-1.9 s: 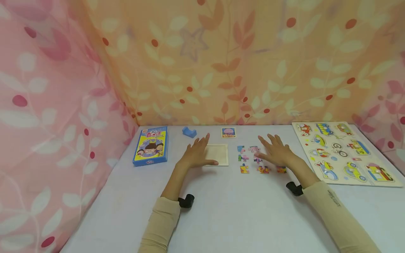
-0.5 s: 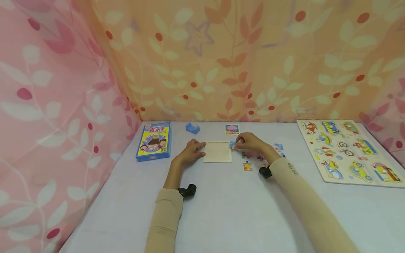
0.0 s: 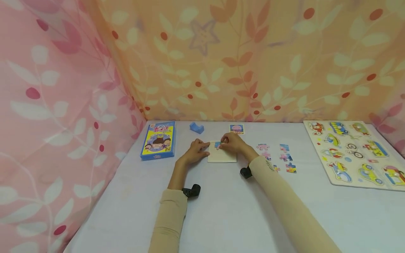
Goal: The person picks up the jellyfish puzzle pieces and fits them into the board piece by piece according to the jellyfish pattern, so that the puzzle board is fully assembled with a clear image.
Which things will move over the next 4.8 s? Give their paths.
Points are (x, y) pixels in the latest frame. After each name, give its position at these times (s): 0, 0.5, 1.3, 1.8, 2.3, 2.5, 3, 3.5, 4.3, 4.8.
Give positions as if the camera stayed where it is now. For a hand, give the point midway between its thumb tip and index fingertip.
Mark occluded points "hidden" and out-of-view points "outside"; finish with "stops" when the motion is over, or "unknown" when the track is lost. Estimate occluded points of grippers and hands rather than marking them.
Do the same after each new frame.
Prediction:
pink and pale blue edge puzzle piece: (263, 147) (263, 147) (263, 147) (263, 147) (263, 148) (263, 147) (263, 147) (243, 142) (223, 145) (222, 145)
right hand: (220, 145) (215, 145) (218, 139) (261, 140) (264, 147) (264, 147) (264, 147) (244, 143) (224, 146) (222, 145)

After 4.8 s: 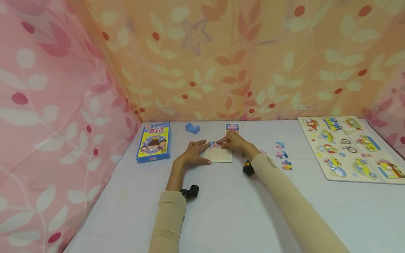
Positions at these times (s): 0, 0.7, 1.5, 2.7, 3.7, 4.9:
light blue corner puzzle piece: (280, 144) (280, 144) (280, 144) (280, 144) (280, 143) (268, 142)
right hand: (219, 145) (219, 144) (218, 144) (270, 140) (275, 146) (270, 142)

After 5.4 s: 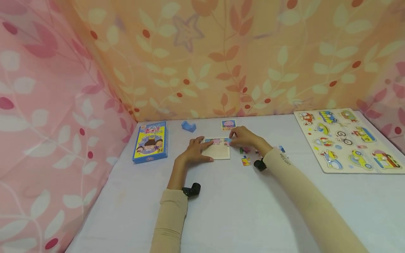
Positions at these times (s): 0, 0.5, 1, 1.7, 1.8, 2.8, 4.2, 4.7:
green and pink puzzle piece: (244, 150) (244, 150) (244, 150) (244, 150) (244, 150) (245, 152) (209, 147) (209, 146)
right hand: (230, 142) (222, 141) (221, 142) (224, 143) (227, 143) (247, 153) (211, 148) (210, 148)

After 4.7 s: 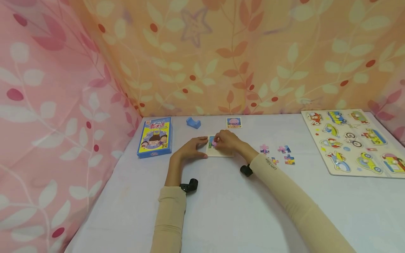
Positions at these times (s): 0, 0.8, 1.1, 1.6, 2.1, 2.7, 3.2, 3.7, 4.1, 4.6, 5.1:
pink puzzle piece with four tabs: (265, 149) (265, 149) (265, 149) (265, 149) (265, 149) (265, 149) (265, 149) (265, 149) (266, 149) (265, 149) (253, 144)
right hand: (214, 145) (214, 145) (214, 145) (215, 146) (215, 145) (214, 146) (219, 141) (259, 140) (269, 148) (268, 152) (256, 145)

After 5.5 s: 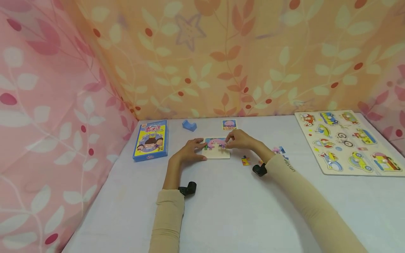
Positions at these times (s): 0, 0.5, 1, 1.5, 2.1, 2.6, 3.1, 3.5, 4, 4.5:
pink and dark blue puzzle piece: (279, 150) (279, 150) (279, 150) (279, 150) (279, 150) (279, 150) (278, 150) (277, 149) (267, 143) (227, 146)
right hand: (226, 146) (219, 146) (214, 147) (214, 147) (246, 137) (281, 150) (281, 151) (281, 151) (271, 144) (231, 146)

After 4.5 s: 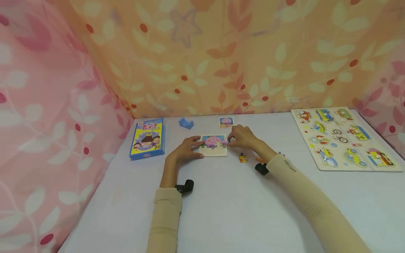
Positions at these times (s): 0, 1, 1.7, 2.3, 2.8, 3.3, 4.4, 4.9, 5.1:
yellow corner puzzle piece: (243, 159) (243, 159) (243, 159) (243, 159) (243, 159) (243, 158) (215, 150) (205, 150) (205, 151)
right hand: (228, 143) (219, 145) (219, 143) (227, 140) (242, 151) (246, 161) (218, 152) (207, 152) (205, 151)

